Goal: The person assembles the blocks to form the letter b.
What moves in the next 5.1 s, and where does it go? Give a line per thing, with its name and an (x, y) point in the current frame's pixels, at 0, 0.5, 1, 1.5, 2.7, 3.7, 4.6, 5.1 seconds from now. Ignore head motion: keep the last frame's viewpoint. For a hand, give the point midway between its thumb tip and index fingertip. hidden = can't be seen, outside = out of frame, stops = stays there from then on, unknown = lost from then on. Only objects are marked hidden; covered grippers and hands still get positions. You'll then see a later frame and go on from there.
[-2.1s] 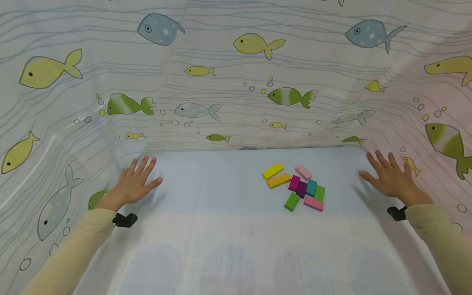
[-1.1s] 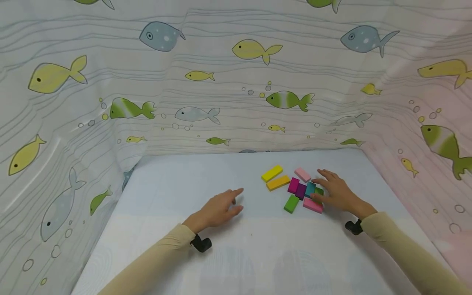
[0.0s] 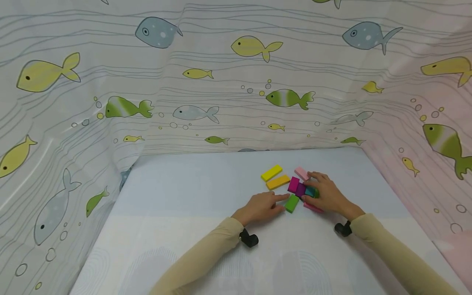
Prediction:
green block: (291, 203) (292, 204) (292, 205) (290, 211) (273, 220) (253, 218) stops
purple block: (300, 190) (300, 190) (299, 191) (294, 195) (267, 200) (255, 199) (250, 199) (249, 199)
left hand: (284, 204) (288, 205) (288, 206) (286, 212) (268, 225) (248, 220) stops
right hand: (299, 192) (299, 192) (298, 193) (292, 196) (266, 203) (253, 201) (248, 201) (248, 201)

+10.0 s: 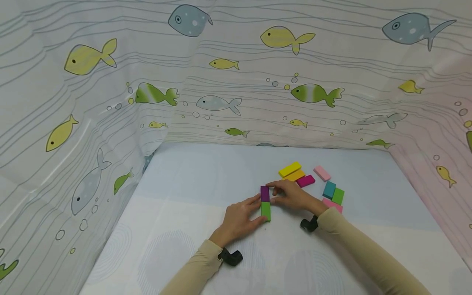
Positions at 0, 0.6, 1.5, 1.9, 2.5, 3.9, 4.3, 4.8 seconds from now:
green block: (265, 211) (266, 212) (266, 212) (266, 212) (266, 212) (267, 214) (268, 216) (279, 218)
left hand: (261, 210) (261, 209) (261, 210) (261, 212) (262, 213) (263, 215) (265, 218) (278, 222)
right hand: (264, 194) (264, 194) (264, 194) (276, 188) (307, 187) (329, 192) (325, 192) (314, 186)

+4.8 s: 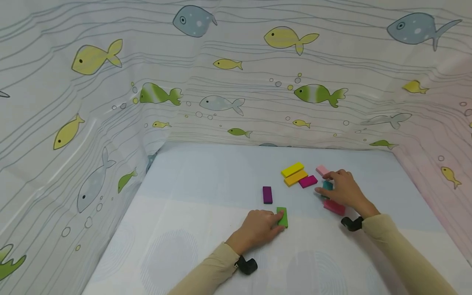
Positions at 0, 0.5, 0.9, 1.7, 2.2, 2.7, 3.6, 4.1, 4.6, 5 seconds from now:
green block: (282, 217) (302, 213) (308, 211) stops
magenta block: (308, 181) (308, 181) (306, 183) (285, 199) (278, 210) (276, 214) (268, 211) stops
left hand: (280, 222) (299, 216) (299, 213) (264, 194) stops
right hand: (316, 186) (306, 185) (305, 187) (282, 202) (275, 212) (276, 220) (267, 210) stops

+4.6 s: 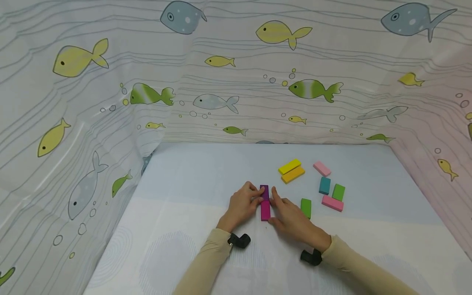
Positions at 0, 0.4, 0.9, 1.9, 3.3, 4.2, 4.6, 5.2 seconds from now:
orange block: (293, 174) (293, 174) (293, 174) (293, 174) (293, 174) (289, 177) (283, 184) (273, 183)
left hand: (259, 194) (258, 194) (259, 195) (256, 194) (263, 203) stops
right hand: (266, 206) (266, 207) (266, 207) (268, 207) (304, 171) (288, 180) (281, 186) (270, 186)

